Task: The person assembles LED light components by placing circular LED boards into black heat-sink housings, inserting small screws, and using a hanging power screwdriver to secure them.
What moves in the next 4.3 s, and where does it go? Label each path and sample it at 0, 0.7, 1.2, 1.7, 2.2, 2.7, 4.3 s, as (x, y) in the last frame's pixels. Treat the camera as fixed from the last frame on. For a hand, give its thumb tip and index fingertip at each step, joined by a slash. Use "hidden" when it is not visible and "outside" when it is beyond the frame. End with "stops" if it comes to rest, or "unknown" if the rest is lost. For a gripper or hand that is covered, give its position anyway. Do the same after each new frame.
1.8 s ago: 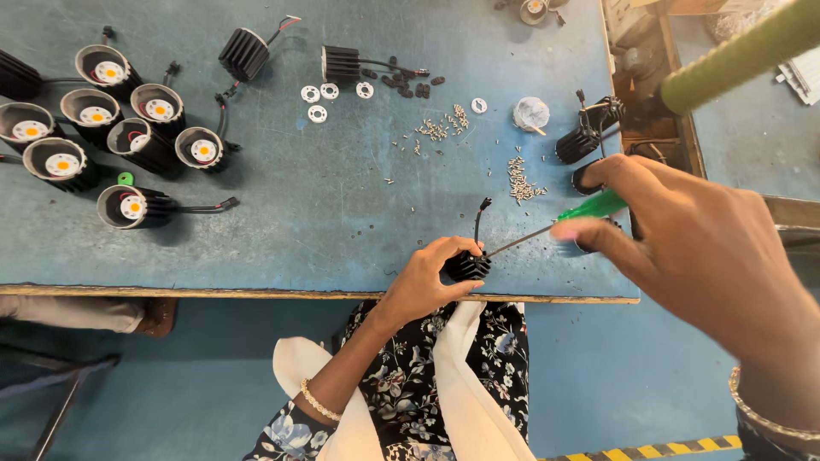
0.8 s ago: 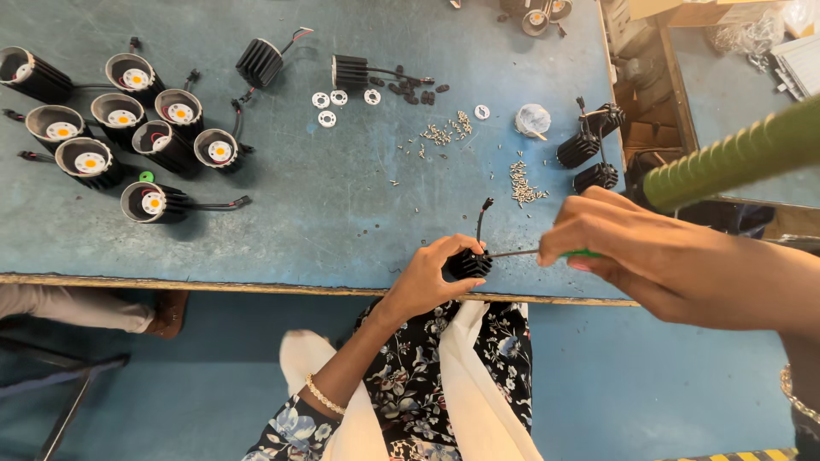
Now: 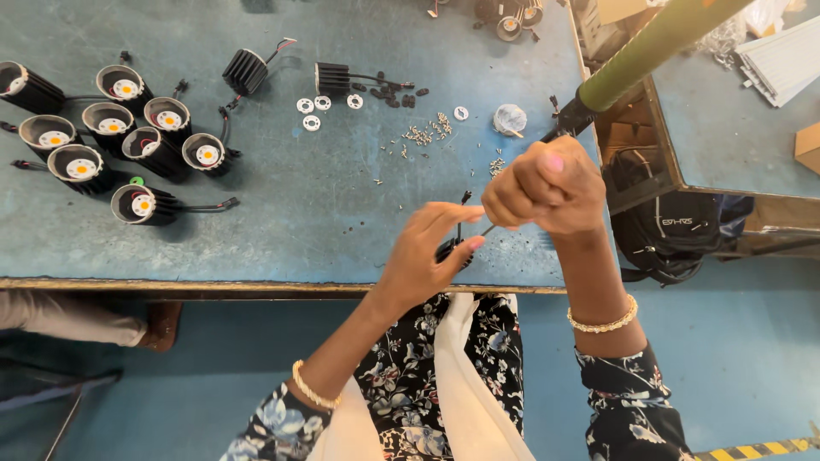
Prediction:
green-handled manual screwdriver: (493, 227) (511, 217) (512, 215) (526, 209) (544, 231) (529, 224) hidden
left hand: (474, 245)/(472, 218) (490, 232)/(507, 229) (489, 236)/(498, 232) (491, 237)/(500, 235) (490, 243)/(498, 241) (486, 242)/(492, 241) (459, 238)/(465, 234)
right hand: (558, 149)/(565, 195) (604, 135)/(587, 170) (598, 132)/(580, 173) (545, 151)/(549, 160) (558, 223)/(526, 220) (546, 216)/(511, 209) unknown

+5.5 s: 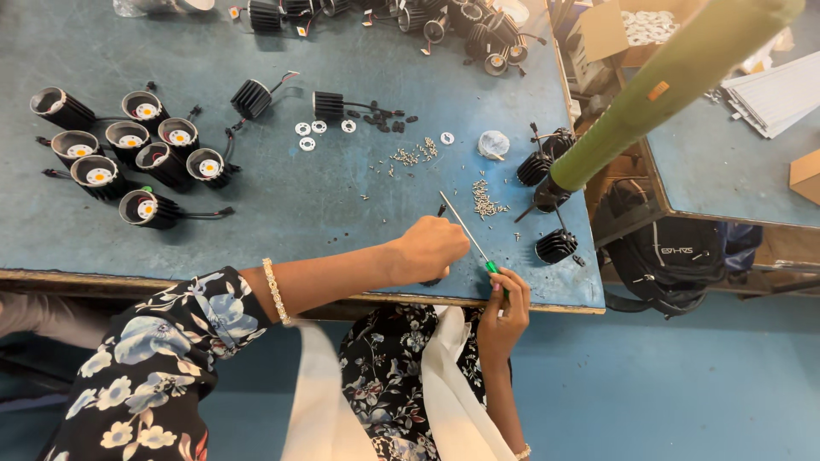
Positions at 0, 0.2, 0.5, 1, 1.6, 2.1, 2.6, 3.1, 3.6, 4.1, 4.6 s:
black finned heat-sink housing with cable: (432, 279) (432, 279) (438, 266) (426, 264) (429, 266) (425, 265) (420, 261) (420, 264) stops
green-handled manual screwdriver: (477, 246) (477, 245) (475, 242) (417, 205) stops
left hand: (437, 265)/(437, 257) (438, 263)/(436, 254) (441, 274)/(423, 242) (440, 284)/(437, 247) (434, 284)/(440, 248) (431, 288)/(439, 252) (423, 277)/(435, 255) (420, 275)/(425, 271) (420, 282)/(433, 260) (424, 289)/(435, 252) (435, 288)/(433, 250)
right hand: (498, 284)/(494, 274) (495, 284)/(490, 275) (483, 281)/(483, 269) (442, 260)/(443, 252) (452, 266)/(460, 260) (448, 260)/(450, 253) (438, 250)/(440, 250) (444, 257)/(446, 257) (443, 255)/(446, 257) (443, 259)/(445, 258) (441, 265)/(452, 261)

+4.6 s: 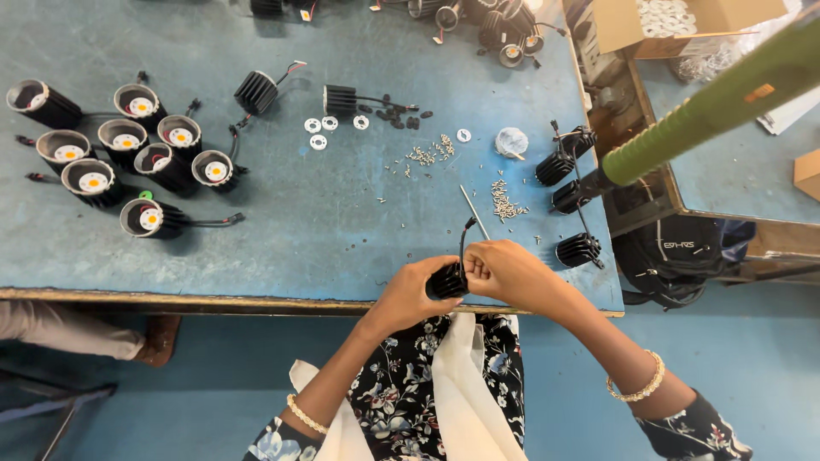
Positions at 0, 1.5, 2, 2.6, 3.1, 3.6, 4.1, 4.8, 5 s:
olive-green hanging power screwdriver: (711, 113) (635, 148) (601, 168) (597, 181) (601, 182) (636, 171) (634, 170) (638, 178) (630, 178)
left hand: (459, 302)/(456, 261) (460, 300)/(460, 256) (462, 301)/(462, 256) (461, 300)/(462, 255) (462, 301)/(462, 257) (459, 289)/(451, 252) (451, 274)/(454, 266) (444, 271)/(444, 260) (450, 275)/(453, 264)
right hand: (467, 280)/(478, 275) (733, 173)/(601, 172) (644, 217)/(557, 180) (621, 242)/(537, 202) (628, 229)/(544, 193) (687, 216)/(585, 178) (683, 217)/(576, 184) (679, 225)/(580, 184) (669, 226)/(574, 187)

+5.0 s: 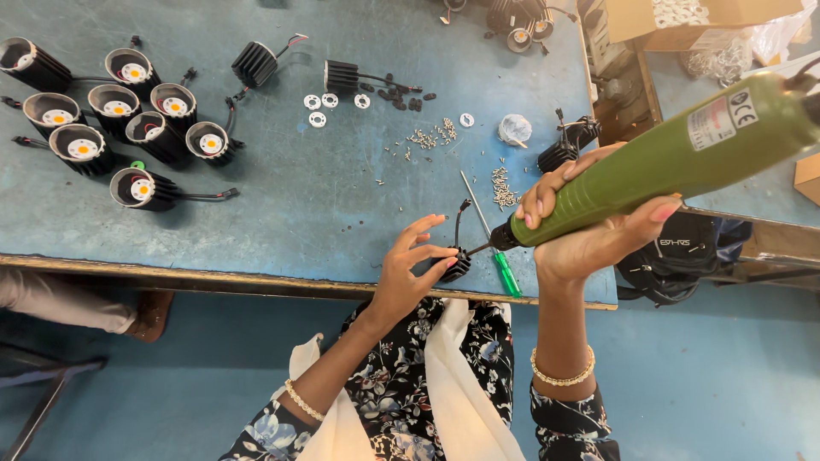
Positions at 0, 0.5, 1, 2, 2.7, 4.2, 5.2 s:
olive-green hanging power screwdriver: (653, 164) (649, 167) (614, 166) (655, 164) (625, 172) (677, 94) (677, 94)
left hand: (452, 261)/(455, 250) (454, 264)/(452, 252) (454, 263)/(452, 254) (456, 263)/(452, 250) (456, 261)/(452, 252) (439, 247)/(442, 242) (470, 289)/(473, 217)
right hand: (687, 219)/(588, 175) (679, 223)/(583, 176) (632, 215)/(551, 183) (689, 215)/(587, 177) (640, 218)/(567, 177) (571, 238)/(604, 209) (504, 276)/(503, 270)

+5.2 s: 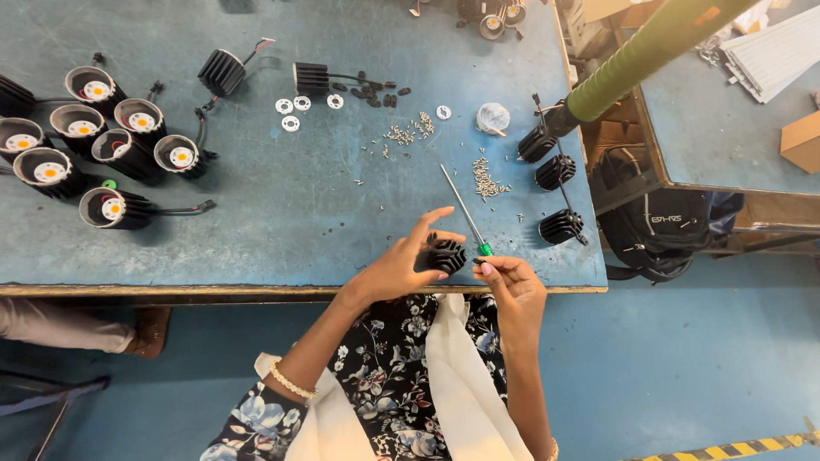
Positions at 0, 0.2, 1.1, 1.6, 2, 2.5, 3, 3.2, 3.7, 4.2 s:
olive-green hanging power screwdriver: (641, 54) (641, 54) (641, 54) (641, 54) (641, 54) (641, 54) (646, 95) (651, 25) stops
left hand: (452, 281)/(450, 209) (453, 279)/(448, 222) (447, 273)/(456, 270) (448, 271)/(452, 271) (440, 264)/(447, 256) (451, 259)/(455, 253) stops
right hand: (486, 265)/(486, 260) (479, 264)/(480, 256) (478, 264)/(480, 254) (463, 264)/(462, 256) (460, 268)/(460, 260) (467, 271)/(464, 262) (496, 223)/(494, 218) (501, 227)/(502, 225) (495, 209)/(499, 204) (525, 171)/(526, 164)

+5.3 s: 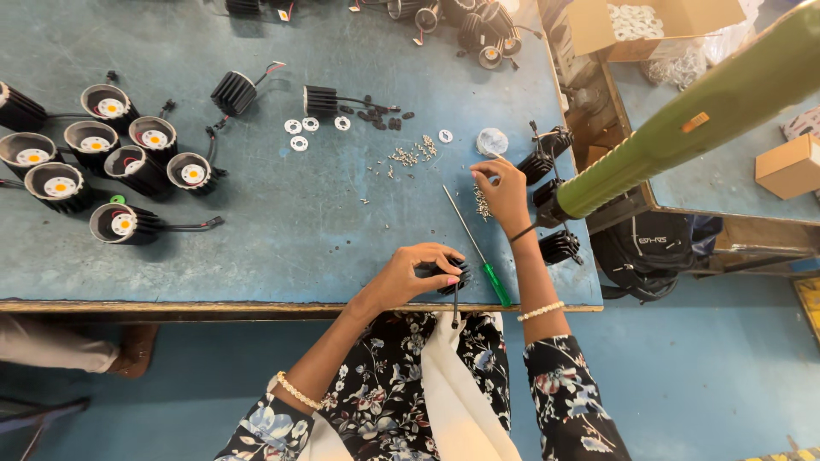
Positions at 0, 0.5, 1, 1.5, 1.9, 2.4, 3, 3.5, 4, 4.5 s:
olive-green hanging power screwdriver: (685, 122) (685, 122) (685, 122) (685, 122) (674, 97) (684, 109) (661, 133) (635, 195) (603, 207) (590, 209)
right hand: (475, 174)/(475, 168) (473, 169)/(475, 167) (515, 185)/(517, 182) (503, 192)/(505, 193) (508, 193)/(521, 198) (515, 205)/(530, 203) (628, 185)/(643, 110) (712, 215)/(620, 179) (660, 234)/(595, 203) (642, 240)/(584, 211)

